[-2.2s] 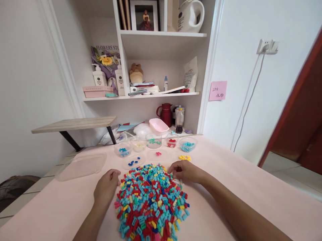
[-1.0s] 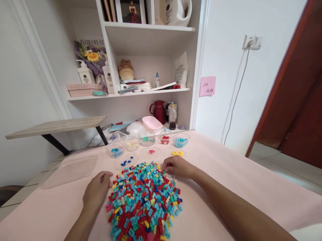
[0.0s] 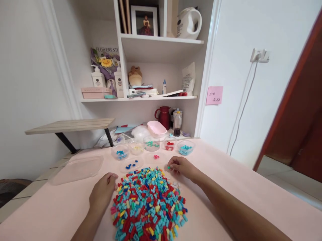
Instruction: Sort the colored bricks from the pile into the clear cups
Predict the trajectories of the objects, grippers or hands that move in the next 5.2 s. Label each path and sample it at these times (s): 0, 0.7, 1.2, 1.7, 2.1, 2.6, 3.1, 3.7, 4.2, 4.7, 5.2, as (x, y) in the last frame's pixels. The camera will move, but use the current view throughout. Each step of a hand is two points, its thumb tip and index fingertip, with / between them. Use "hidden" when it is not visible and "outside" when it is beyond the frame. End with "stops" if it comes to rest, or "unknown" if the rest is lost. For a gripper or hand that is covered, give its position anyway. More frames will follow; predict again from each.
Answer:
small green brick: (169, 167) (161, 135) hidden hidden hidden hidden hidden hidden hidden hidden hidden
small white brick: hidden hidden hidden hidden hidden (170, 178) (171, 176) (177, 158) hidden hidden hidden
right hand: (171, 166)/(170, 167) (163, 136)/(161, 138) (182, 185)/(174, 179) (177, 184)/(172, 179) (178, 178)/(177, 178) (187, 206)/(184, 192) (179, 182)/(175, 182) (178, 161)/(178, 161) (176, 132)/(177, 132) (169, 206)/(165, 209) outside/(138, 221)

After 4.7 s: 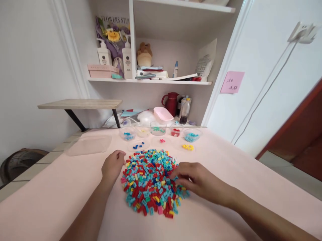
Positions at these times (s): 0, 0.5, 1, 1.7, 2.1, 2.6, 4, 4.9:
pile of mixed colored bricks: (153, 179) (150, 179) (155, 172) stops
right hand: (177, 182)/(172, 184) (160, 209)/(146, 191) (134, 215)/(125, 202) (174, 152)/(172, 157) (185, 152)/(182, 153) (183, 155)/(176, 152) (181, 163)/(178, 161) (183, 164)/(178, 162)

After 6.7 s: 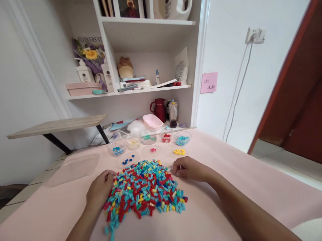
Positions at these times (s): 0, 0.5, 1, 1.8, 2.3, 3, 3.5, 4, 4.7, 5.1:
pale yellow brick: (174, 171) (135, 145) (125, 144) hidden hidden hidden hidden hidden hidden hidden
small white brick: hidden hidden hidden hidden (169, 172) (168, 169) (168, 164) (174, 124) hidden hidden
right hand: (180, 175)/(175, 176) (138, 145)/(136, 146) (128, 143)/(126, 144) (177, 170)/(174, 169) (172, 175)/(169, 174) (169, 170)/(170, 172) (170, 162)/(170, 164) (174, 123)/(173, 123) (174, 168)/(173, 169) (170, 179)/(166, 176)

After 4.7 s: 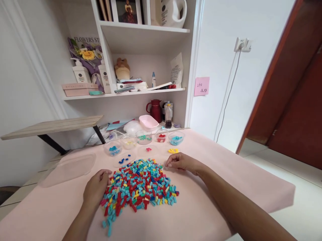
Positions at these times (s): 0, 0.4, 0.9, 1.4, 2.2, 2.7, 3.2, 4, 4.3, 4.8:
small white brick: hidden hidden hidden (162, 173) (162, 167) (166, 161) (165, 154) hidden hidden hidden
right hand: (168, 166)/(168, 168) (164, 177)/(161, 175) (165, 177)/(160, 175) (164, 178)/(160, 175) (163, 167)/(163, 168) (167, 160)/(167, 161) (165, 153)/(167, 152) (166, 153)/(165, 155) (165, 164)/(166, 166) (165, 169)/(158, 171)

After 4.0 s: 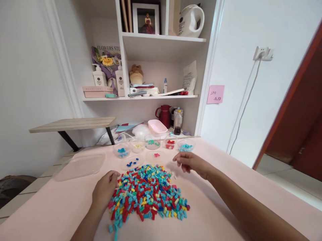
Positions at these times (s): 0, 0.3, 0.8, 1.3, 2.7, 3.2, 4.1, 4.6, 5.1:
small white brick: hidden hidden hidden hidden (173, 176) (174, 168) (175, 168) (179, 147) hidden
right hand: (177, 160)/(175, 162) (175, 171)/(176, 174) (174, 177)/(167, 178) (178, 180)/(168, 178) (177, 178)/(173, 178) (177, 168)/(175, 169) (179, 169)/(177, 169) (179, 149)/(179, 149) (179, 135)/(178, 134)

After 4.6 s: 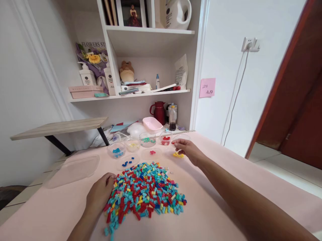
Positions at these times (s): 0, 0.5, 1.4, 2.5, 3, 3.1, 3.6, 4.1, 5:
small translucent brick: hidden hidden hidden hidden hidden (167, 177) (166, 171) (168, 168) (168, 167)
right hand: (173, 145)/(173, 146) (173, 131)/(172, 130) (172, 179)/(168, 181) (172, 183)/(170, 182) (169, 180)/(168, 180) (169, 178)/(168, 178) (167, 173)/(168, 174) (168, 167)/(168, 170) (168, 165)/(169, 168)

